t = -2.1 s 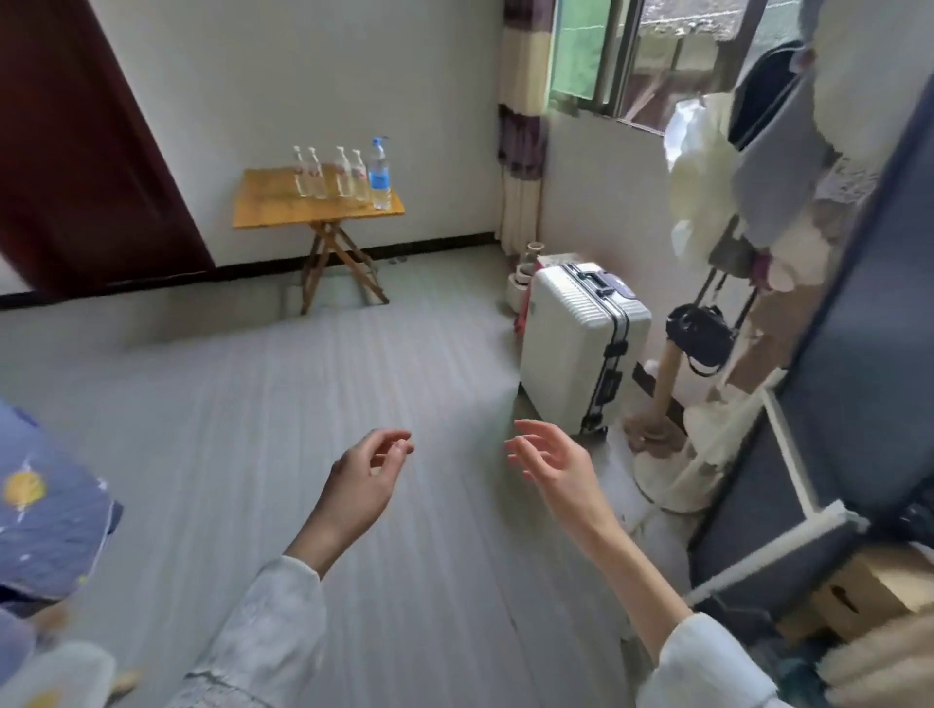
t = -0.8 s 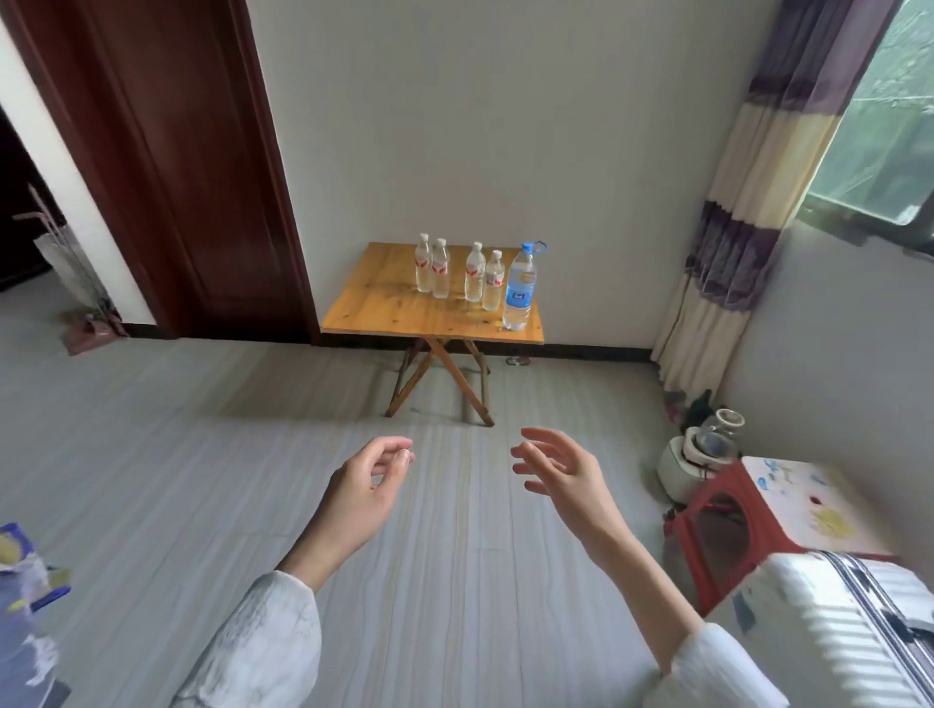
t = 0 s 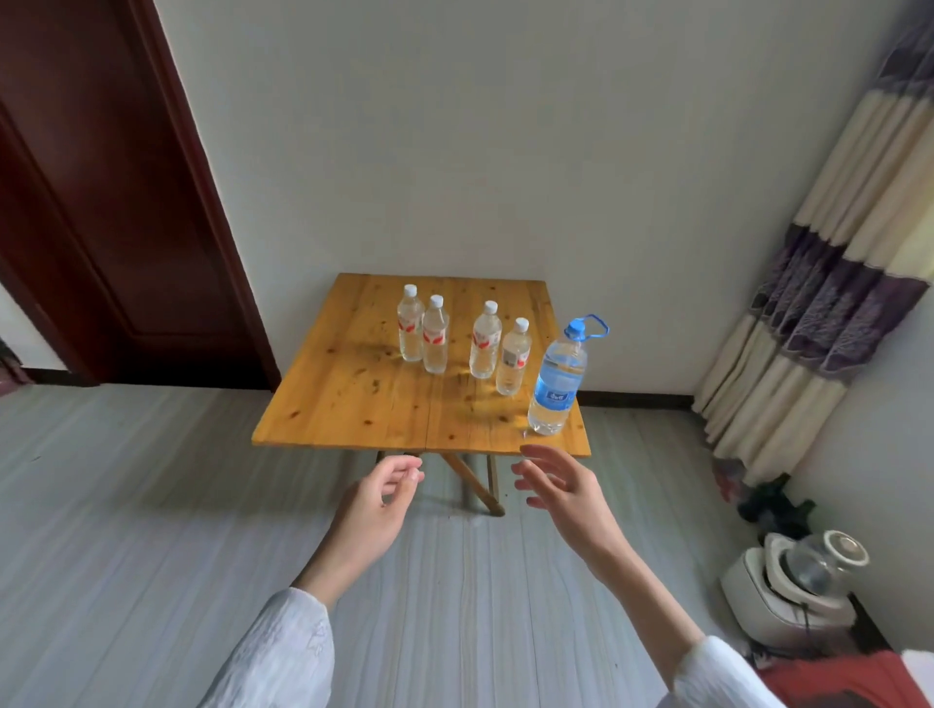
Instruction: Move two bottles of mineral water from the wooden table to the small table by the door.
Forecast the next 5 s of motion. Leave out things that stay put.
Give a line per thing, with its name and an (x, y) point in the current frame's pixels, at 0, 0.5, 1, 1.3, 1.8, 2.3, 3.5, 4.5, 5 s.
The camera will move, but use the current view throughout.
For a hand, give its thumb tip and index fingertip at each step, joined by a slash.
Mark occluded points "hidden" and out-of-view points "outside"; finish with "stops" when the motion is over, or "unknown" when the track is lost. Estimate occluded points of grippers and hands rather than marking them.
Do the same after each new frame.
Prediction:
small white-capped water bottle: (485, 342) (485, 342) (485, 342) (489, 334) (482, 344) (480, 374) hidden hidden hidden
small white-capped water bottle: (512, 359) (512, 359) (512, 359) (512, 355) (502, 358) (505, 425) hidden hidden hidden
left hand: (415, 471)/(427, 465) (458, 347)/(464, 341) (479, 315)/(477, 304) (494, 310)/(493, 301) (485, 325)/(489, 317) (500, 347)/(504, 345) unknown
right hand: (521, 461)/(515, 448) (516, 337)/(514, 336) (515, 323)/(529, 316) (514, 324)/(527, 321) (496, 332)/(511, 333) (505, 398)/(521, 402) unknown

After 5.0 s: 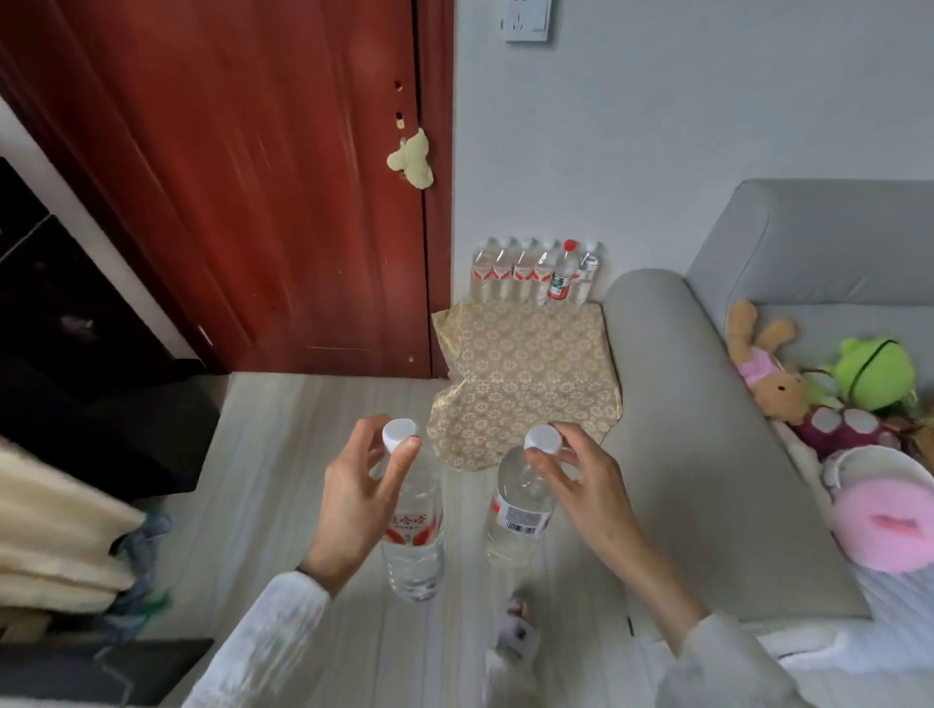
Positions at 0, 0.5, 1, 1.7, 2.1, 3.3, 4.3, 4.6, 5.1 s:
small white-capped water bottle: (412, 517) (502, 237) (486, 194) (490, 219) (492, 219) (507, 256) hidden hidden hidden
small white-capped water bottle: (522, 501) (545, 276) (522, 224) (505, 233) (507, 234) (525, 257) hidden hidden hidden
left hand: (419, 441)/(412, 434) (485, 253)/(480, 252) (484, 229)/(480, 220) (487, 258)/(482, 253) (489, 261)/(483, 256) (479, 526)/(469, 537) unknown
right hand: (527, 455)/(528, 436) (536, 279)/(539, 273) (519, 244)/(523, 238) (501, 258)/(503, 254) (502, 260)/(504, 257) (461, 429)/(447, 435) unknown

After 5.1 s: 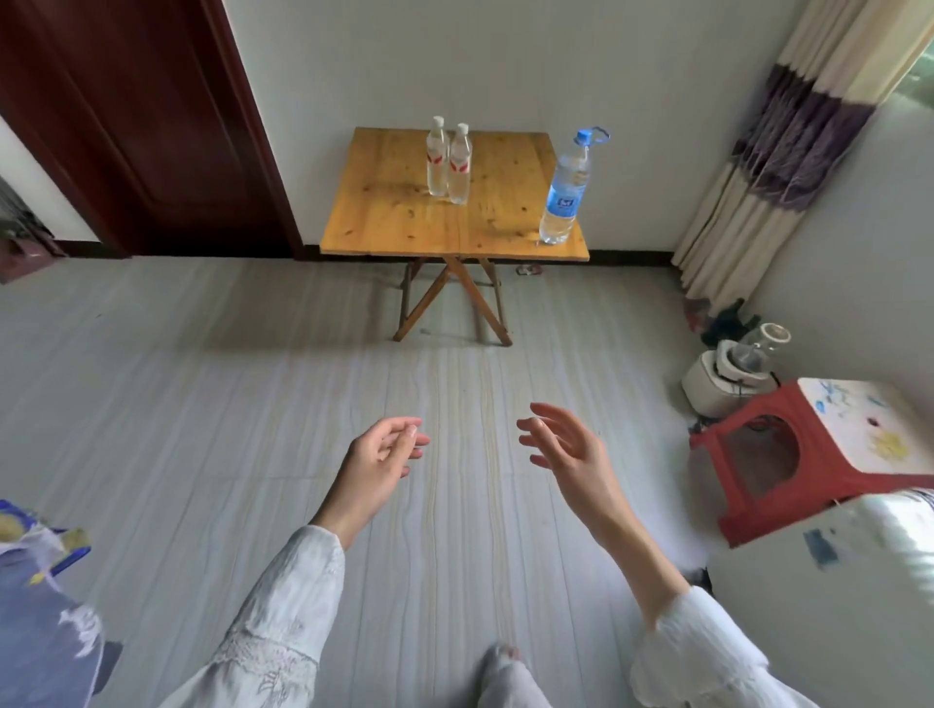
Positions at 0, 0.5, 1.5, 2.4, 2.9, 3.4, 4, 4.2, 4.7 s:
small red-label water bottle: (438, 159) (438, 159) (438, 159) (439, 154) (453, 156) (507, 187) (561, 410) (605, 646) hidden
small red-label water bottle: (460, 165) (460, 165) (460, 165) (461, 156) (479, 158) (520, 219) (491, 496) outside hidden
left hand: (412, 426)/(426, 423) (458, 243)/(466, 242) (423, 132)/(428, 132) (443, 136)/(442, 129) (462, 128)/(464, 130) (528, 166)/(539, 162) (613, 424)/(631, 419) outside unknown
right hand: (529, 421)/(524, 405) (536, 220)/(531, 219) (472, 129)/(471, 134) (458, 137)/(463, 138) (482, 137)/(490, 139) (538, 198)/(546, 200) (532, 501)/(548, 520) outside unknown

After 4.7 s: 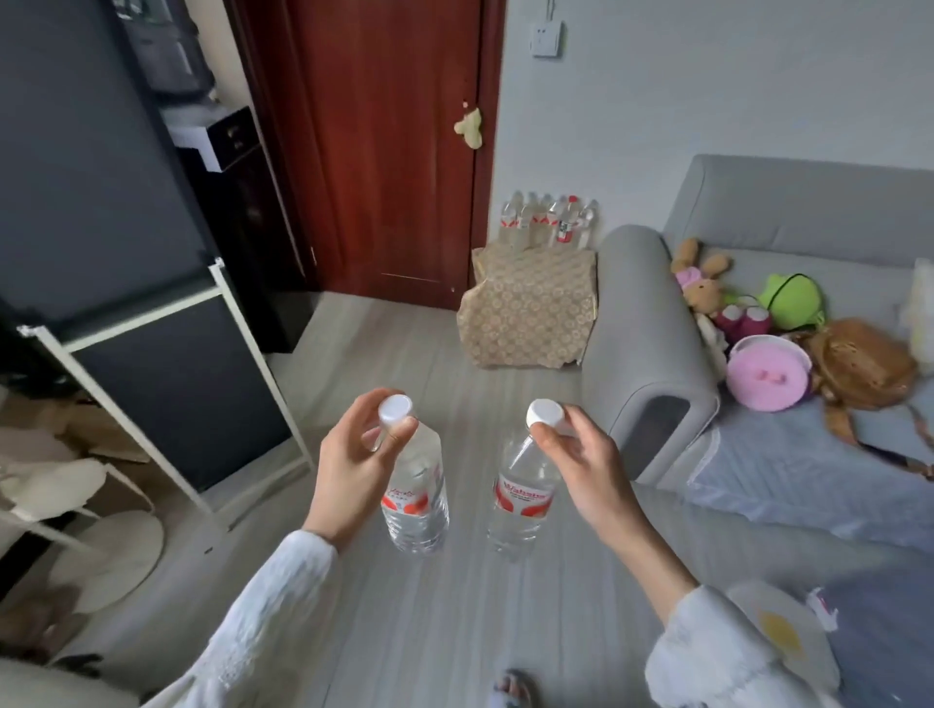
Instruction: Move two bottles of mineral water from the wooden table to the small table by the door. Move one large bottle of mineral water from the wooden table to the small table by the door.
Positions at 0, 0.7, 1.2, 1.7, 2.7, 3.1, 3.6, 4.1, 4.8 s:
small red-label water bottle: (413, 482) (501, 258) (519, 192) (540, 192) (539, 227) (538, 224) (537, 226) (537, 226) hidden
small red-label water bottle: (525, 483) (563, 257) (561, 198) (573, 197) (555, 227) (552, 226) (553, 228) (553, 228) hidden
left hand: (416, 415)/(414, 401) (508, 217)/(504, 208) (528, 157)/(525, 152) (548, 165)/(543, 161) (543, 206)/(540, 202) (546, 204)/(540, 196) (539, 216)/(535, 222) (505, 235)/(502, 236) (548, 394)/(537, 392)
right hand: (527, 427)/(527, 417) (565, 220)/(566, 212) (566, 166)/(567, 160) (574, 171)/(577, 168) (557, 206)/(557, 204) (554, 203)/(559, 202) (548, 200)/(546, 210) (501, 213)/(501, 219) (480, 356)/(487, 359)

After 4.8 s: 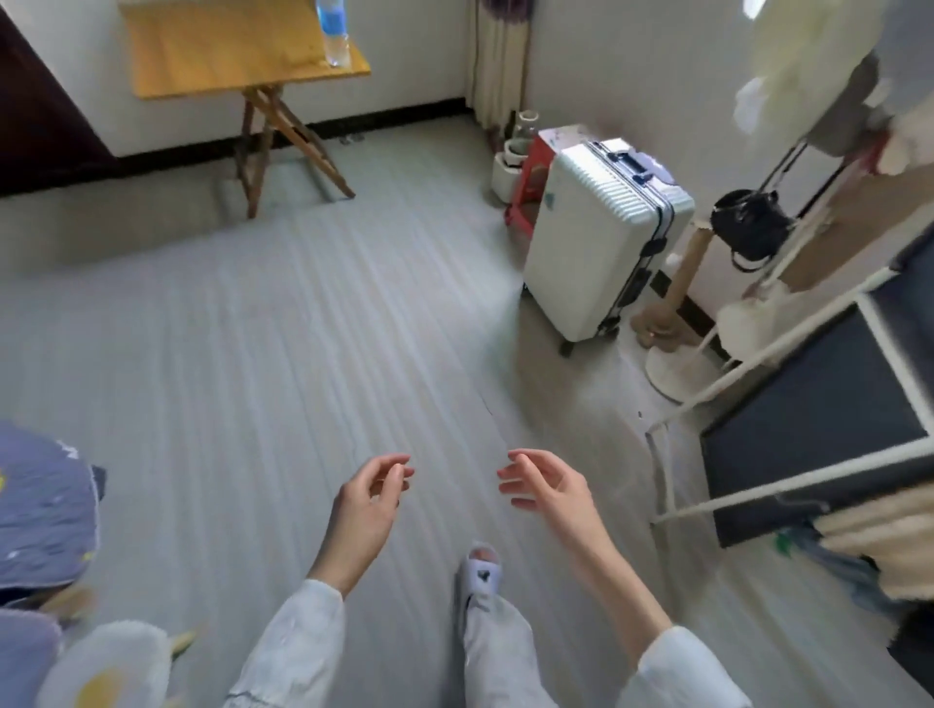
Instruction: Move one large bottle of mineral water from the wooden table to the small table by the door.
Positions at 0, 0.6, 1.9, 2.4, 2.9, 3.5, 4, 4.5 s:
large blue-capped water bottle: (333, 23) (333, 23) (333, 23) (333, 23) (341, 14) (351, 14) outside outside
left hand: (398, 468)/(412, 461) (317, 219)/(327, 211) outside outside outside outside outside outside
right hand: (514, 459)/(502, 462) (400, 187)/(391, 193) outside outside outside outside outside outside

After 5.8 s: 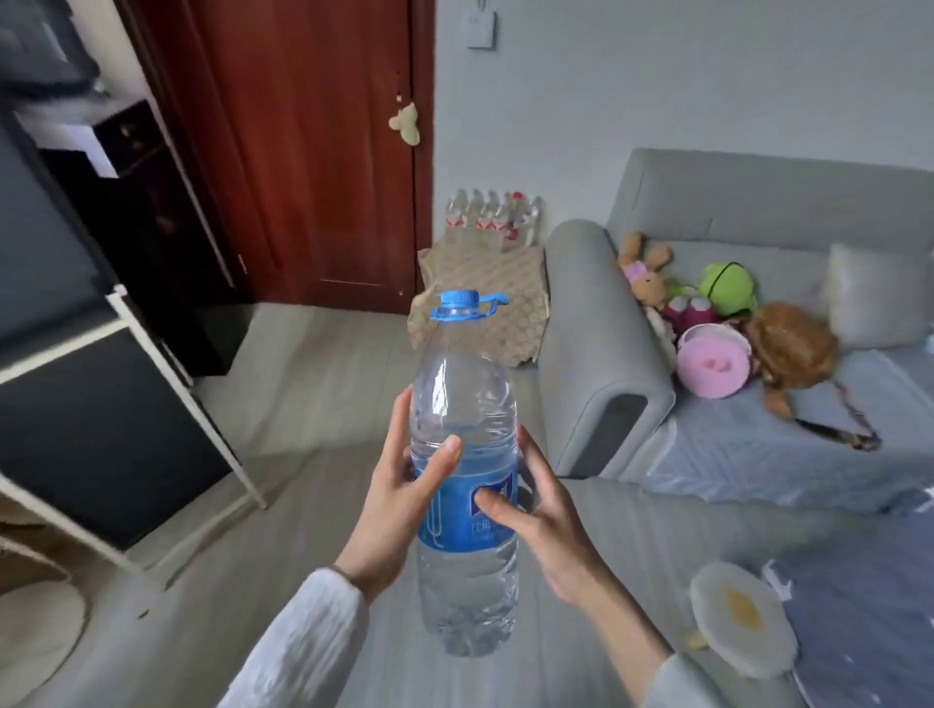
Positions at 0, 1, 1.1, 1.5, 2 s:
large blue-capped water bottle: (466, 479) (516, 190) (512, 181) (524, 169) (526, 198)
left hand: (460, 442)/(426, 381) (519, 160)/(504, 149) (515, 148)/(501, 140) (528, 148)/(522, 139) (526, 196)/(520, 180)
right hand: (472, 496)/(499, 417) (519, 182)/(531, 162) (516, 172)/(526, 161) (525, 171)/(531, 161) (525, 201)/(531, 187)

